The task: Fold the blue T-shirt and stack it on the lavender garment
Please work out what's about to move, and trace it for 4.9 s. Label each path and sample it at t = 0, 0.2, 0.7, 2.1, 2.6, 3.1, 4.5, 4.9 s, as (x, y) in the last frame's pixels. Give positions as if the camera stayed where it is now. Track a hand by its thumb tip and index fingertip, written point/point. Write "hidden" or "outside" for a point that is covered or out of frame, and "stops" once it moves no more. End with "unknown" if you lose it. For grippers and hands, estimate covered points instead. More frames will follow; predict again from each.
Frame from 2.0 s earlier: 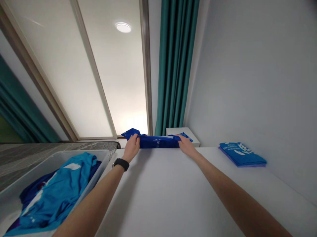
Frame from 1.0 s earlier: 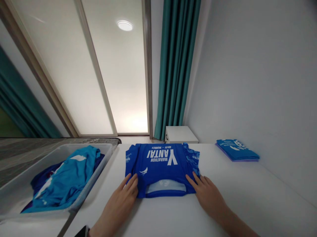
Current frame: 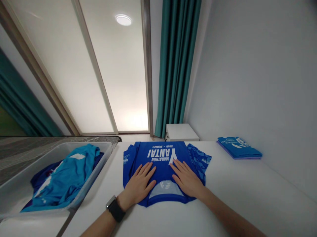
royal blue Yantai Marathon T-shirt: (162, 157) (162, 158) (163, 165) (168, 176) (169, 172) stops
left hand: (154, 182)/(157, 167) (155, 185)/(158, 169) (155, 202)/(159, 182) (162, 170)/(160, 159) (161, 170)/(158, 159) (152, 148)/(149, 142) (139, 149)/(140, 144) (149, 152)/(148, 145)
right hand: (173, 175)/(170, 165) (173, 179)/(170, 166) (177, 193)/(173, 178) (172, 161)/(169, 155) (159, 153)/(159, 146) (159, 153)/(159, 147) (166, 151)/(167, 145) (165, 151)/(167, 145)

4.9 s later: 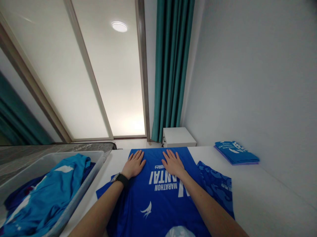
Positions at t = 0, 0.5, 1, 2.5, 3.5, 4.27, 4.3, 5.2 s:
royal blue Yantai Marathon T-shirt: (165, 182) (165, 199) (167, 198) (163, 196) (163, 191) (163, 180) stops
left hand: (146, 161)/(144, 153) (142, 176)/(142, 165) (146, 166)/(144, 157) (143, 163)/(141, 154) (157, 178)/(156, 166) (157, 170)/(157, 160) (158, 172)/(158, 161) (163, 188)/(164, 173)
right hand: (163, 160)/(164, 152) (165, 175)/(165, 165) (183, 160)/(183, 153) (182, 169)/(183, 160) (176, 172)/(175, 163) (170, 180)/(169, 168) (170, 180)/(169, 167) (176, 180)/(174, 168)

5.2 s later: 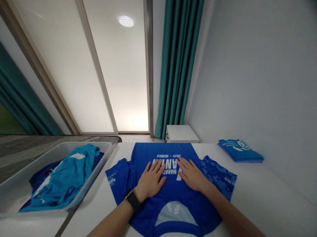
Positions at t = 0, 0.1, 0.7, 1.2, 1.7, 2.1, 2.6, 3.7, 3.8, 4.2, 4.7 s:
left hand: (166, 177)/(167, 165) (165, 177)/(166, 165) (165, 179)/(166, 166) (171, 195)/(172, 173) (172, 209)/(175, 185) (162, 234)/(172, 200) (137, 180)/(143, 171) (110, 172)/(117, 164) (110, 171)/(116, 163) (122, 171)/(121, 163) (120, 168)/(121, 162)
right hand: (178, 171)/(176, 161) (179, 172)/(178, 162) (177, 173)/(176, 162) (170, 184)/(169, 169) (173, 208)/(171, 185) (172, 211)/(169, 187) (158, 208)/(155, 187) (130, 179)/(124, 175) (130, 179)/(124, 175) (133, 172)/(126, 165) (136, 167)/(132, 163)

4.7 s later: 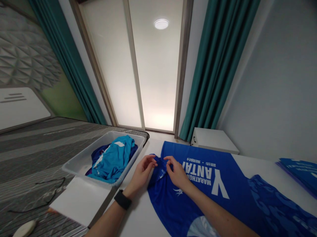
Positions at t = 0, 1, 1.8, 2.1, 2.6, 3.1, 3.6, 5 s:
royal blue Yantai Marathon T-shirt: (197, 178) (197, 178) (197, 178) (197, 177) (197, 177) (197, 177) (197, 178) (201, 185)
left hand: (155, 162)/(155, 157) (155, 164)/(160, 160) (159, 156)/(163, 152) (159, 157)/(162, 153) (159, 157)/(162, 153) (161, 158)/(162, 154) (160, 161)/(162, 156) (155, 167)/(161, 161)
right hand: (168, 165)/(163, 160) (187, 168)/(178, 163) (186, 167)/(176, 161) (188, 169)/(179, 160) (173, 152)/(169, 151) (183, 154)/(184, 150) unknown

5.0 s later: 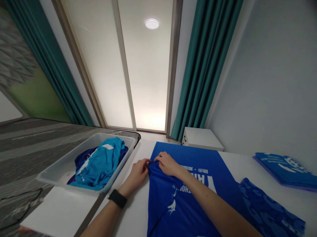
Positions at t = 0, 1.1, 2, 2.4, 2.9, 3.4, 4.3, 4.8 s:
left hand: (146, 169)/(152, 162) (150, 167)/(151, 168) (147, 167)/(152, 163) (148, 167)/(152, 163) (148, 166)/(151, 165) (153, 168)/(155, 162) (164, 184)/(162, 166) (149, 169)/(154, 161)
right hand: (159, 163)/(154, 162) (156, 163)/(155, 162) (160, 162)/(161, 161) (165, 167)/(167, 166) (171, 167)/(172, 167) (174, 172)/(173, 167) (164, 162)/(158, 163) (162, 162)/(156, 159)

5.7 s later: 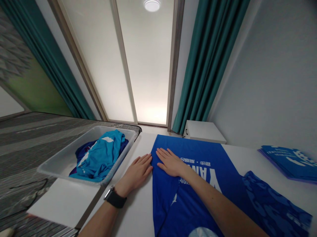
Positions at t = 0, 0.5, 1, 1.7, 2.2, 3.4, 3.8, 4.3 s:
royal blue Yantai Marathon T-shirt: (192, 178) (192, 178) (192, 179) (195, 180) (198, 182) stops
left hand: (152, 167)/(154, 158) (157, 170)/(157, 158) (163, 199)/(165, 175) (157, 188)/(161, 184) (164, 221)/(164, 215) (150, 225)/(152, 223) (148, 215)/(151, 221) (135, 220)/(141, 224)

